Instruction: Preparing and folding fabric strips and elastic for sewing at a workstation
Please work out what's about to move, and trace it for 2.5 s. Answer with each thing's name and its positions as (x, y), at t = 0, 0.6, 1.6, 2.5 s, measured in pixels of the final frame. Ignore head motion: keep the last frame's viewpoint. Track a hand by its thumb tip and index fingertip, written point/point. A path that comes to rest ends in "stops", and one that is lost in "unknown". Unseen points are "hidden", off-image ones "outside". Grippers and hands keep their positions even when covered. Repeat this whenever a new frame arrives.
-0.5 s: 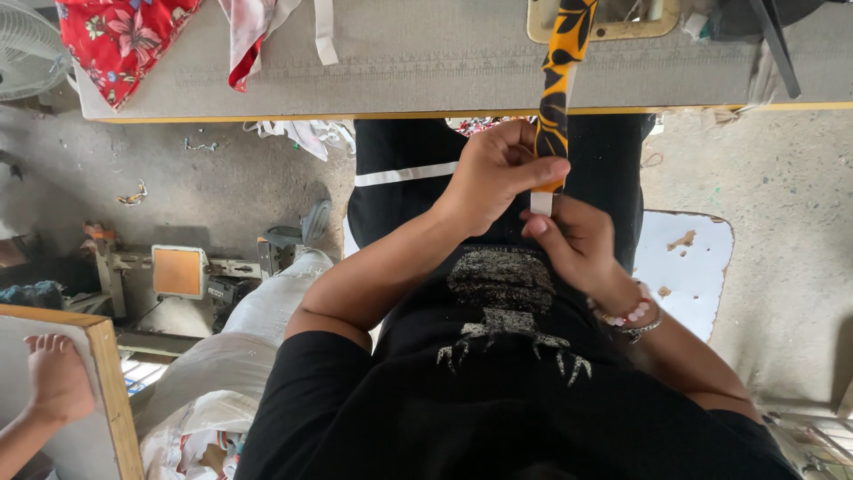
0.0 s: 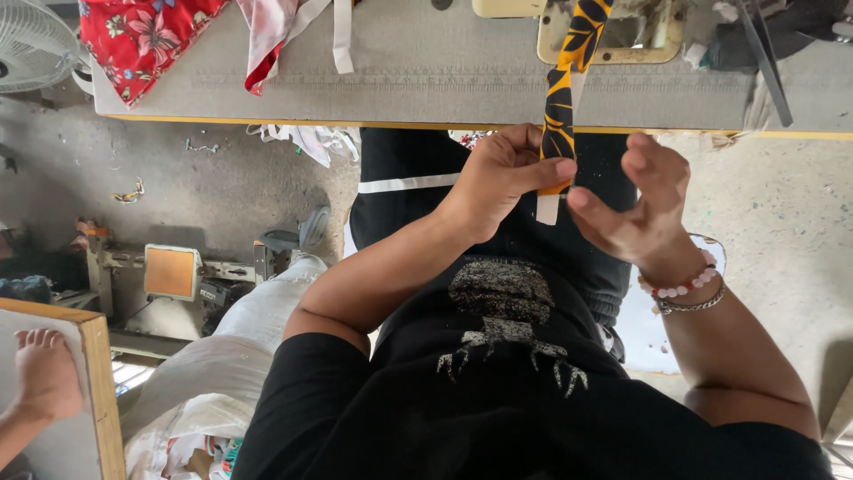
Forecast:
orange and black patterned fabric strip with white elastic: (561, 99) (584, 112) outside outside
left hand: (581, 166)/(565, 159) (574, 131)/(572, 77) (613, 16)/outside outside
right hand: (568, 172)/(565, 190) (572, 253)/(562, 258) (600, 68)/(587, 72) outside

